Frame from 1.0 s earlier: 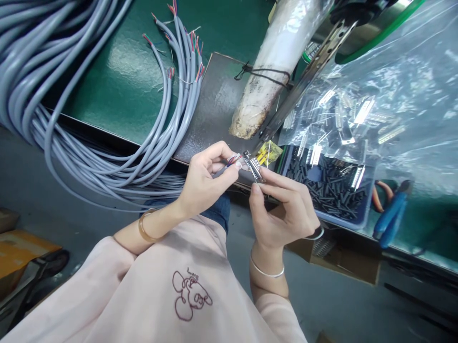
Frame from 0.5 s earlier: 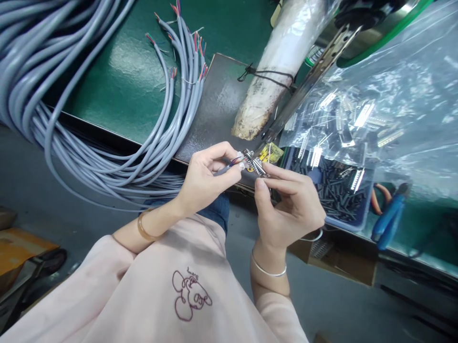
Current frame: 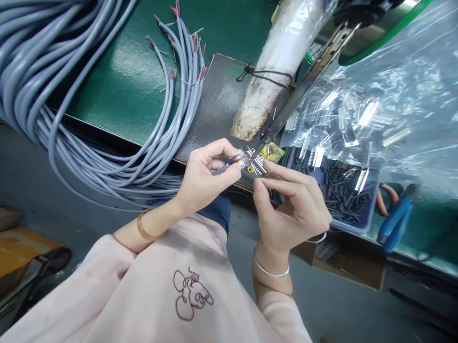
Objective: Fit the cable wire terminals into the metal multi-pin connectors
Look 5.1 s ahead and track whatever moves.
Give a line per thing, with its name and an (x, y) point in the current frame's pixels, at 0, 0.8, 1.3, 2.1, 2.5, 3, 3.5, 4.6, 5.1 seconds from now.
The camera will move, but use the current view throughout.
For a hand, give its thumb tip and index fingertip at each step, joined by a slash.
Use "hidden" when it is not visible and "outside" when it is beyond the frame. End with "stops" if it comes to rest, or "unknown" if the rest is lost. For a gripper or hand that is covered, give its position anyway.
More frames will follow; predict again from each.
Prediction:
metal multi-pin connector: (257, 166) (258, 178) (253, 177) (252, 169) (251, 166) (254, 165) (252, 167) (251, 174) (253, 174)
grey cable with colored wire ends: (223, 169) (225, 180) (226, 186) (225, 175) (222, 175) (222, 174) (222, 174) (220, 181) (216, 186)
left hand: (244, 166)/(237, 169) (229, 188)/(229, 173) (250, 195)/(235, 185) (248, 181)/(234, 175) (241, 174)/(235, 177) (238, 171)/(239, 176) (236, 171)/(237, 177) (251, 186)/(238, 180) (249, 177)/(237, 181)
right hand: (254, 180)/(255, 182) (256, 186)/(259, 193) (256, 187)/(258, 191) (250, 185)/(254, 187) (250, 181)/(253, 184) (251, 177)/(255, 181) (248, 177)/(251, 184) (255, 186)/(256, 191) (256, 186)/(257, 191)

